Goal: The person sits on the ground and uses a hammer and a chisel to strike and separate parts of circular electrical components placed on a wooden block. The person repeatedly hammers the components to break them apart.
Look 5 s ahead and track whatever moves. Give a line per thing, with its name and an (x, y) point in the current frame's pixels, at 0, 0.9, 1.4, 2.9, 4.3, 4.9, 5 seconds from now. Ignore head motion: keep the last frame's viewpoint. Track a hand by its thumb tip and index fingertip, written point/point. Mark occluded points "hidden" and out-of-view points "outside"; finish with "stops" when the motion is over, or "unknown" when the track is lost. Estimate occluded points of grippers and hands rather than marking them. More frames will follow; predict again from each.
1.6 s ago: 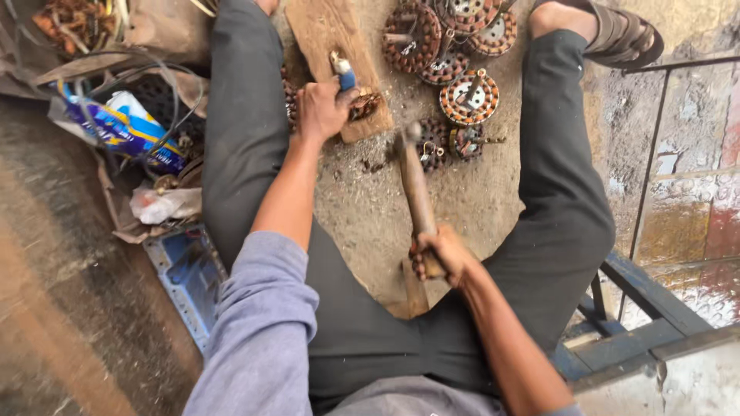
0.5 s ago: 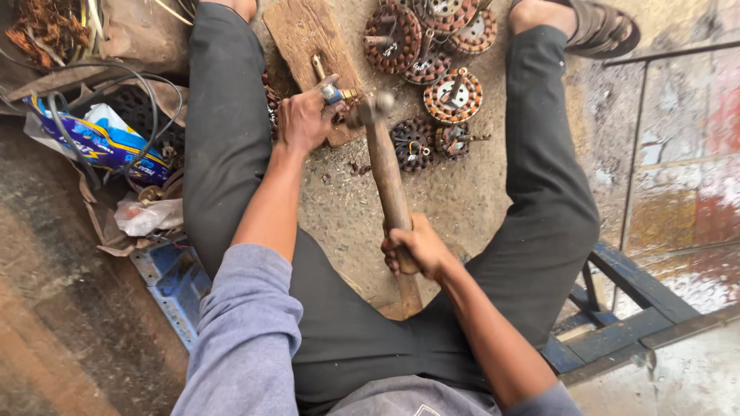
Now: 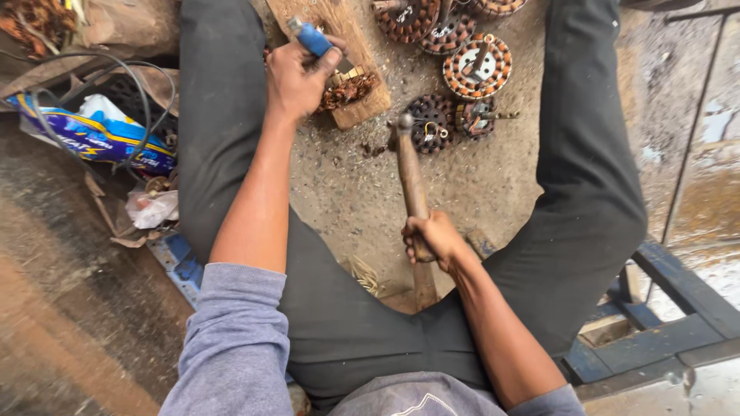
ball-peen hammer with wooden handle: (412, 185) (425, 180) (438, 161) (441, 157) (446, 153) (405, 144) (399, 150)
chisel with blue grip: (320, 49) (349, 85) (335, 57) (351, 86) (340, 75) (349, 72) (345, 80)
left hand: (338, 56)/(342, 49) (358, 75)/(359, 71) (351, 64)/(353, 59) (333, 69)/(355, 65) (350, 76)/(353, 62) (341, 75)/(348, 65) (340, 73)/(348, 63)
right hand: (410, 228)/(412, 232) (418, 224)/(420, 229) (431, 226)/(433, 220) (433, 244)/(434, 236) (421, 254)/(425, 252) (403, 232)/(407, 228) (412, 234)/(416, 226)

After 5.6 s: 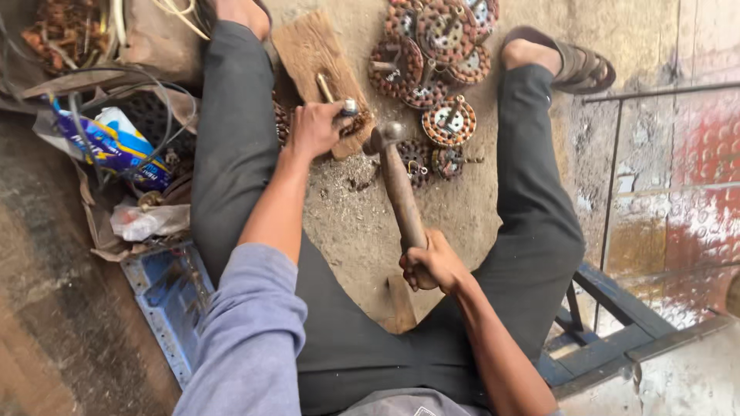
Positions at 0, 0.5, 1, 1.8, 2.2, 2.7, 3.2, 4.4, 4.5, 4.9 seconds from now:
ball-peen hammer with wooden handle: (401, 196) (391, 160) (397, 143) (411, 210) (414, 207) (486, 132) (452, 156) (396, 235) stops
chisel with blue grip: (347, 110) (347, 113) (345, 110) (338, 98) (348, 107) (352, 110) (333, 90) (373, 119) (356, 162) (342, 162)
left hand: (348, 128)/(349, 113) (348, 122)/(348, 115) (349, 121)/(341, 117) (350, 105)/(349, 100) (354, 110)/(350, 108) (354, 110)/(350, 106) (348, 95)/(352, 86) (401, 131)/(376, 141) (373, 155)/(351, 163) (279, 145)/(265, 139)
right hand: (408, 263)/(406, 258) (398, 228)/(402, 221) (405, 222)/(409, 217) (411, 252)/(412, 258) (412, 249)/(413, 254) (443, 225)/(447, 220) (445, 227)/(445, 221) (412, 269)/(414, 274) (411, 269)/(415, 273) (406, 265)/(411, 270)

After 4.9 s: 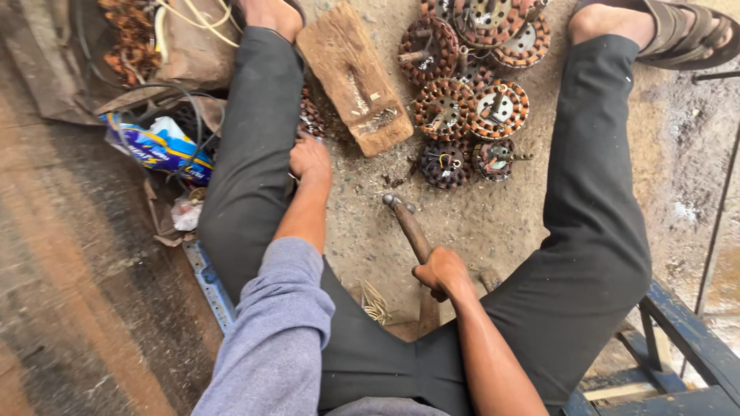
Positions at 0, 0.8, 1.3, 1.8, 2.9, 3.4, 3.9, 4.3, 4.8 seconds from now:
ball-peen hammer with wooden handle: (414, 235) (418, 237) (418, 230) (421, 233) (411, 221) (411, 224) (343, 193) (389, 238) (403, 206)
chisel with blue grip: (360, 155) (331, 156) (360, 201) (360, 182) hidden (332, 43) (301, 120) (346, 91) (351, 79)
round copper-wound stator with shaft: (309, 122) (369, 209) (366, 197) (373, 185) (361, 120) stops
left hand: (311, 136)/(300, 129) (330, 175)/(323, 169) (372, 203)/(371, 212) (366, 190)/(356, 195) (332, 34)/(321, 37) (345, 51)/(330, 28) (310, 112)/(309, 109) (360, 99)/(358, 105) (361, 77)/(366, 86)
right hand: (424, 266)/(432, 272) (427, 269)/(433, 272) (426, 262)/(431, 268) (429, 265)/(433, 271) (410, 255)/(432, 255) (411, 254)/(428, 251) (378, 221)/(378, 197) (388, 256)/(391, 259) (410, 228)/(399, 225)

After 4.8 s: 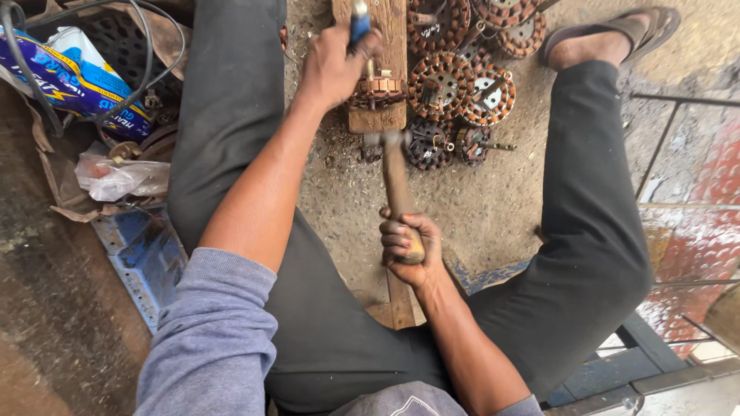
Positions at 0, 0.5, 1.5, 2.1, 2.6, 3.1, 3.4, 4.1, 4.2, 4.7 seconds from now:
ball-peen hammer with wooden handle: (398, 191) (399, 186) (380, 192) (379, 195) (380, 189) (510, 170) (420, 197) (392, 212) (394, 213) (401, 228)
chisel with blue grip: (360, 30) (360, 64) (380, 65) (374, 63) (380, 70) (394, 77) (393, 77) (382, 75) (378, 73) (381, 61)
round copper-wound stator with shaft: (375, 89) (377, 86) (389, 91) (393, 96) stops
left hand: (377, 31)/(372, 44) (348, 92)/(344, 76) (393, 75)/(397, 65) (381, 73)/(372, 52) (388, 82)/(379, 74) (387, 84)/(387, 68) (388, 84)/(388, 75) (391, 81)/(397, 65) (393, 76)/(394, 65) (397, 76)/(394, 66)
right hand: (405, 216)/(391, 211) (400, 218)/(387, 215) (374, 228)/(371, 223) (375, 230)/(370, 226) (376, 228)/(370, 224) (436, 272)/(448, 255) (412, 272)/(411, 253) (386, 251)/(393, 248) (388, 252)/(394, 250) (392, 255)/(400, 263)

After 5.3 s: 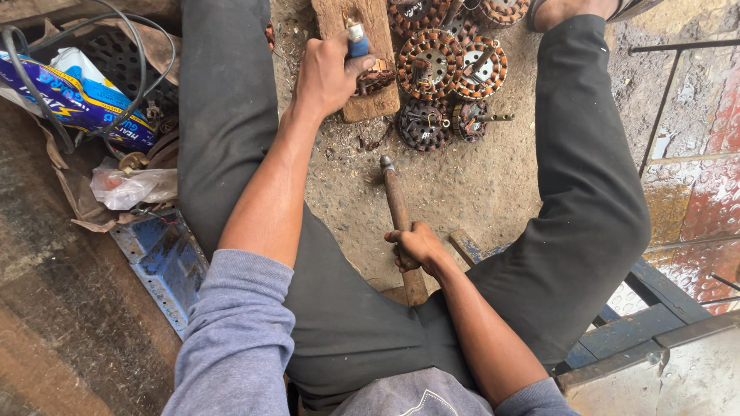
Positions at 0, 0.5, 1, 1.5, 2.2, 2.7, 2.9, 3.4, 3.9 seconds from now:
ball-peen hammer with wooden handle: (397, 208) (421, 186) (432, 175) (425, 205) (448, 190) (426, 181) (432, 207) (442, 191) (510, 128)
chisel with blue grip: (357, 46) (365, 49) (375, 66) (385, 82) (364, 46) (376, 77) (354, 36) (361, 41) (375, 58)
left hand: (374, 58)/(367, 49) (376, 57)/(366, 60) (373, 71)/(382, 44) (388, 72)/(388, 60) (375, 52)/(364, 57) (380, 81)/(378, 52) (368, 51)/(361, 56) (372, 53)/(367, 50) (376, 66)/(376, 53)
right hand: (389, 234)/(399, 241) (416, 234)/(420, 223) (456, 244)/(457, 217) (431, 253)/(434, 259) (449, 263)/(449, 258) (425, 252)/(421, 237) (434, 248)/(432, 252) (436, 244)/(437, 240) (460, 251)/(466, 243)

